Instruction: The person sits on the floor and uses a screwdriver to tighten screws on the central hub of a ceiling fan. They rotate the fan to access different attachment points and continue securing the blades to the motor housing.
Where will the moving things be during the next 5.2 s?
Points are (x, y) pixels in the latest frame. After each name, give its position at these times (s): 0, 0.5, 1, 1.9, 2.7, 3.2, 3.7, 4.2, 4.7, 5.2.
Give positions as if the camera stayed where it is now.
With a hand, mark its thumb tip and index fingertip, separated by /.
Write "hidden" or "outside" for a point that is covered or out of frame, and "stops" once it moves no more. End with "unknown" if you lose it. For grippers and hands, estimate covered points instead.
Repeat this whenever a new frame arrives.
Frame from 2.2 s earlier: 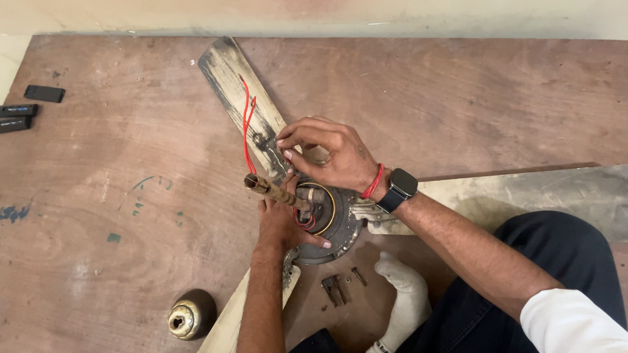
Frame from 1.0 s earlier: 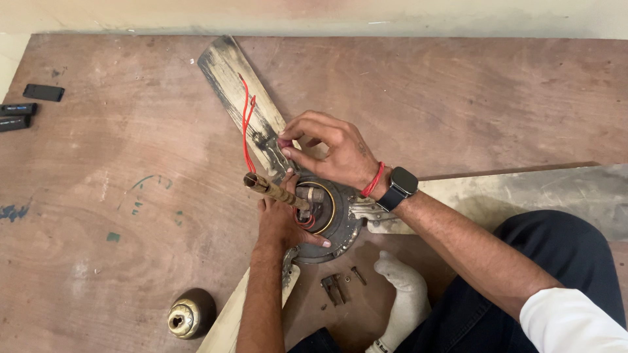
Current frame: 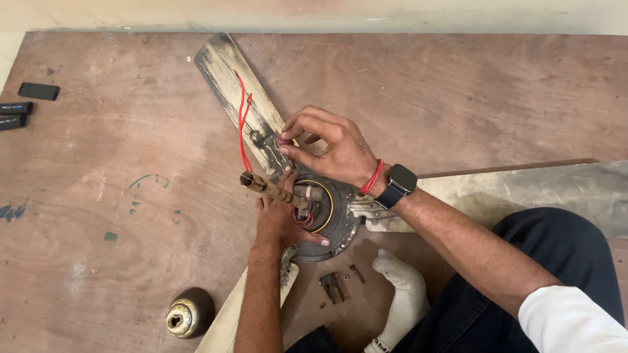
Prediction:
right hand: (282, 150)/(286, 140) (282, 152)/(285, 144) (281, 154)/(284, 145) (282, 154)/(282, 138) (280, 155)/(276, 139) (287, 144)/(288, 129) (285, 143)/(288, 128) (286, 143)/(284, 127) (289, 143)/(281, 130) (286, 148)/(279, 137)

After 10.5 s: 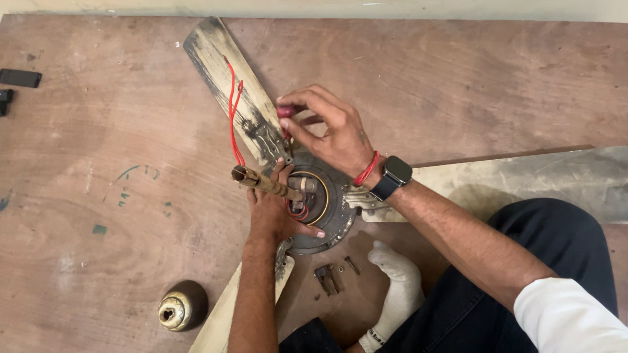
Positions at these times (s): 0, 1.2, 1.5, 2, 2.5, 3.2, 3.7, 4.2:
red-handled screwdriver: (286, 126) (352, 125) (348, 124) (349, 127) (322, 146) (331, 145) (336, 143) (336, 141)
left hand: (319, 241)/(289, 163) (316, 244)/(294, 173) (317, 245)/(303, 194) (314, 245)/(301, 198) (316, 247)/(286, 166) stops
right hand: (287, 124)/(280, 102) (318, 147)/(298, 142) (311, 149)/(298, 147) (308, 139)/(305, 132) (295, 158)/(284, 150) (290, 160)/(283, 157) stops

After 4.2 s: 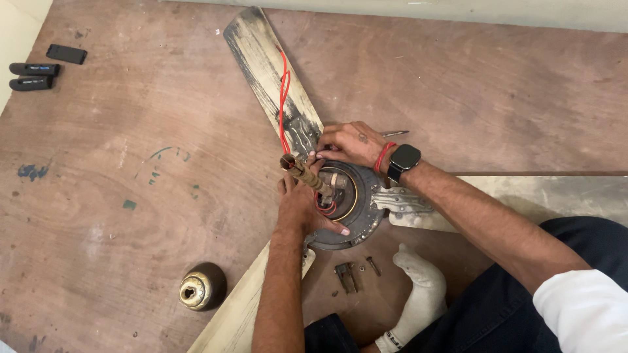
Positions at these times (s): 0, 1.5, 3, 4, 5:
red-handled screwdriver: (369, 138) (367, 141) (342, 141) (341, 141) (370, 139)

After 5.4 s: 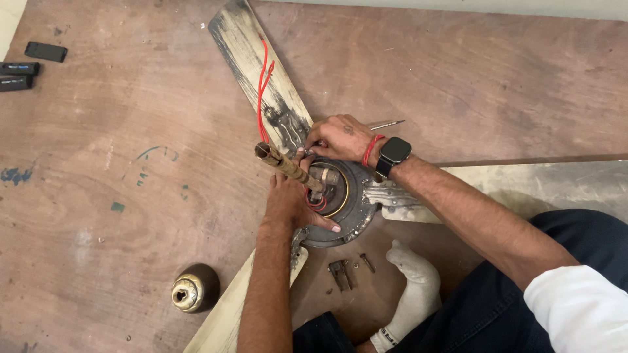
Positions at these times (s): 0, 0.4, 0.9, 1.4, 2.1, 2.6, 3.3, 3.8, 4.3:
red-handled screwdriver: (363, 130) (364, 133) (360, 138) (361, 137) (328, 129) (313, 99) (297, 112) (293, 114) (284, 124)
right hand: (316, 151)/(308, 146) (311, 153)/(311, 146) (309, 154)/(305, 147) (313, 152)/(312, 145) (308, 135)/(312, 132) (299, 100)/(297, 78) (289, 117)/(280, 97) (284, 124)/(278, 101) (283, 133)/(266, 106)

